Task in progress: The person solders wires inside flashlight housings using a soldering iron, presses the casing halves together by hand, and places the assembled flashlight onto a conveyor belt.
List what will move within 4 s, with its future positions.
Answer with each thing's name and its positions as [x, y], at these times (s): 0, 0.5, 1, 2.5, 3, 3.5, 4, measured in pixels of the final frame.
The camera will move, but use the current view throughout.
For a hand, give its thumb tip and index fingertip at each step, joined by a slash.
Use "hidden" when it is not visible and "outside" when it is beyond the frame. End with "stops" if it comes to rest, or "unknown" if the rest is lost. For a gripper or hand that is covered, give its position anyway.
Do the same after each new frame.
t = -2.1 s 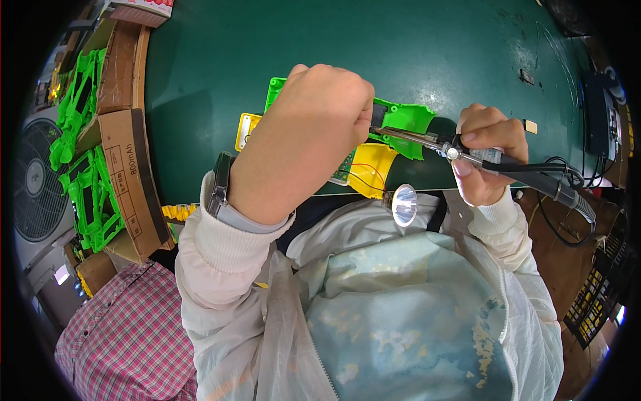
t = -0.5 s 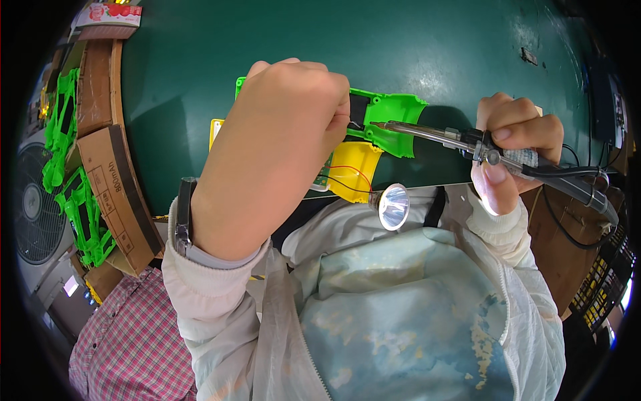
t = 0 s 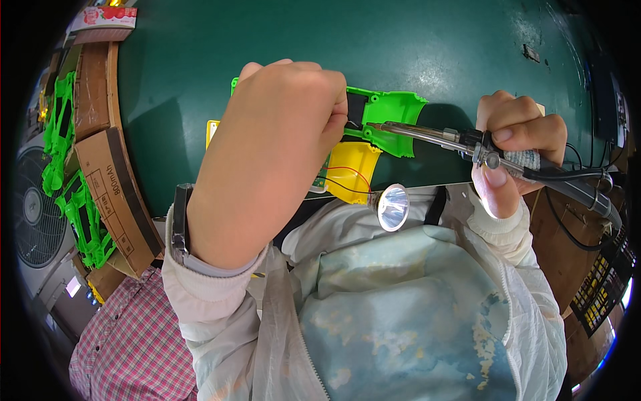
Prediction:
soldering iron: [491, 154] [491, 155] hidden [497, 154] [542, 151] [551, 131] [545, 129]
green flashlight casing half: [353, 110] [353, 110] [353, 110] [353, 110] [321, 98] [312, 114] [326, 105]
left hand: [325, 119]/[321, 113] [329, 115]/[324, 110] [328, 117]/[325, 111] [268, 66]/[263, 49] [315, 79]/[301, 69] [304, 107]/[295, 92] [315, 88]/[331, 75]

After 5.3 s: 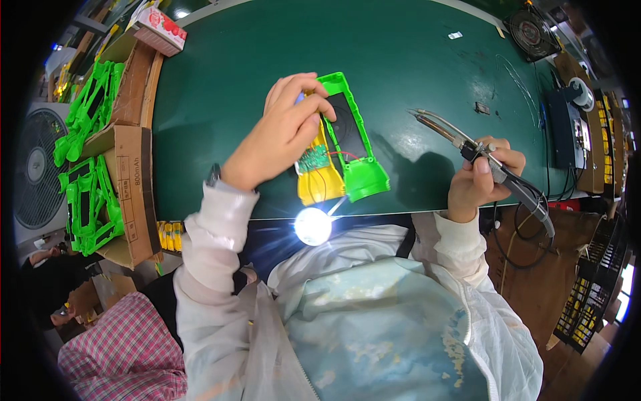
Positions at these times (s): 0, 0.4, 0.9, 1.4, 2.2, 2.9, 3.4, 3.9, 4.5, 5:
soldering iron: [483, 158] [519, 161] [527, 157] [531, 160] [545, 133] [526, 107] [525, 106] [524, 107] [496, 165] [450, 201]
yellow flashlight casing half with battery and circuit board: [314, 145] [305, 124] stops
silver LED reflector: [312, 227] [311, 219] [277, 213] [237, 184] hidden hidden hidden hidden hidden [296, 225]
left hand: [310, 113]/[322, 111] [334, 163]/[343, 149] [292, 219]/[297, 183] [244, 180]/[243, 157] [303, 176]/[315, 156] [313, 169]/[321, 160] [310, 167]/[318, 158] unknown
right hand: [477, 158]/[492, 153] [536, 165]/[529, 159] [546, 161]/[535, 161] [550, 166]/[541, 167] [543, 122]/[546, 126] [517, 94]/[521, 102] [514, 94]/[518, 103] [513, 94]/[517, 104] [500, 161]/[508, 157] [440, 214]/[463, 191]

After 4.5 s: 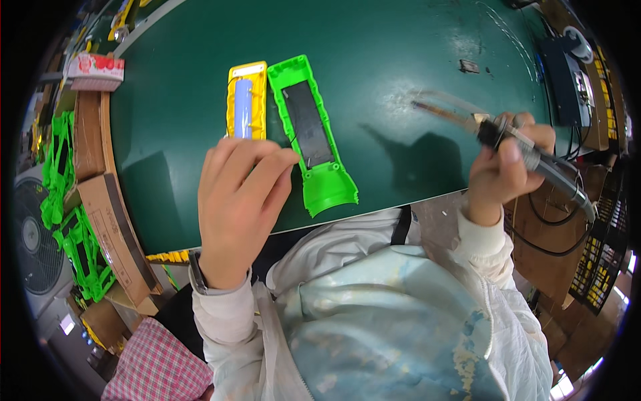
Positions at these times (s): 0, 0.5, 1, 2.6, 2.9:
soldering iron: [504, 139] [449, 195] [425, 202] [410, 199] [404, 199]
left hand: [278, 168]/[284, 156] [299, 143]/[301, 135] [320, 139]/[309, 140] [317, 139]/[311, 137] unknown
right hand: [509, 137]/[517, 127] [437, 213]/[465, 181] [413, 213]/[436, 186] [396, 200]/[414, 179] [392, 214]/[419, 184]

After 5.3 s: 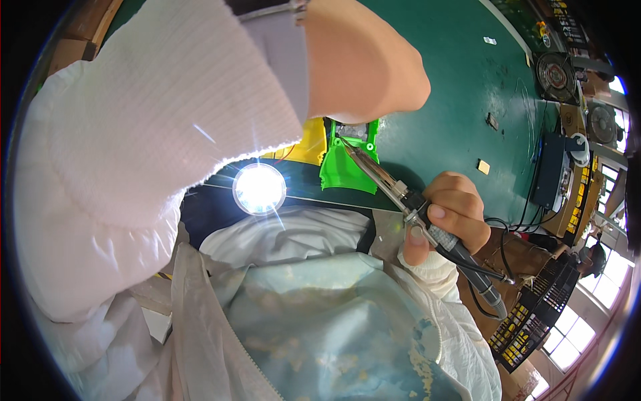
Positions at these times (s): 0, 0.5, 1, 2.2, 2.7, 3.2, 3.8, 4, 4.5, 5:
soldering iron: [426, 217] [424, 219] [422, 219] [529, 247] [527, 242] [525, 241] [527, 242] [528, 248] [523, 238] [514, 242]
green flashlight casing half: [353, 129] [353, 129] [353, 129] [357, 124] [317, 126] [312, 105] [351, 95] [358, 129] [375, 104] [382, 109]
yellow flashlight casing half with battery and circuit board: [309, 140] [309, 140] [309, 140] [309, 140] [309, 140] [260, 101] [279, 105] [279, 105] [279, 105] [306, 87]
right hand: [405, 229]/[439, 210] [401, 229]/[434, 210] [399, 231]/[436, 213] [535, 264]/[536, 255] [531, 257]/[533, 246] [532, 255]/[531, 241] [532, 255]/[534, 242] [531, 260]/[534, 247] [529, 252]/[529, 239] [520, 253]/[523, 243]

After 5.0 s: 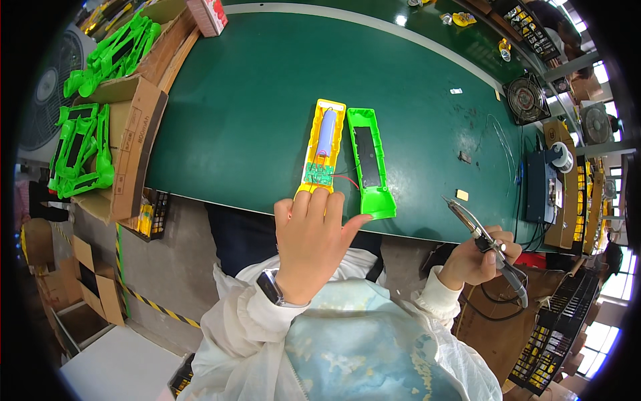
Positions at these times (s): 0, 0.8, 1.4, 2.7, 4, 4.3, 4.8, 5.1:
soldering iron: [488, 246] [482, 245] [475, 241] [425, 207] [396, 207] [393, 204] stops
green flashlight casing half: [370, 162] [363, 175] [340, 190] [344, 182] stops
yellow flashlight casing half with battery and circuit board: [322, 151] [314, 150] [335, 146] stops
left hand: [349, 216]/[341, 203] [325, 204]/[325, 197] [299, 184]/[299, 173] [323, 172]/[326, 164] [324, 173]/[328, 163] [331, 174]/[333, 163] [333, 174]/[335, 163] [323, 171]/[325, 161]
right hand: [492, 252]/[498, 246] [484, 250]/[492, 244] [479, 250]/[488, 241] [428, 215]/[438, 200] [392, 215]/[414, 195] [387, 214]/[411, 190] [383, 214]/[408, 191] unknown

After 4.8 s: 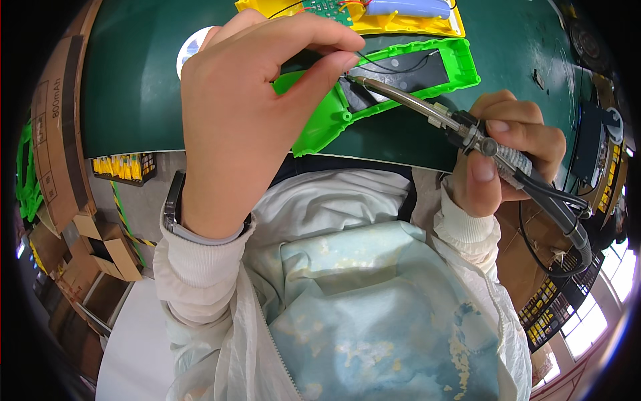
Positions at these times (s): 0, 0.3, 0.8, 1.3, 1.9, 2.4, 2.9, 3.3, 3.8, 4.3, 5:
soldering iron: [479, 141] [478, 140] [477, 138] [479, 139] [479, 141] [477, 141] [479, 141] [480, 141] [476, 142] [483, 149] [514, 191]
left hand: [366, 69]/[369, 48] [342, 62]/[347, 44] [350, 63]/[356, 48] [354, 61]/[364, 47] [331, 66]/[351, 52] [334, 68]/[354, 54] [340, 72]/[357, 56] [338, 73]/[355, 57] [335, 75]/[355, 57] [333, 74]/[354, 60] [339, 117]/[346, 67]

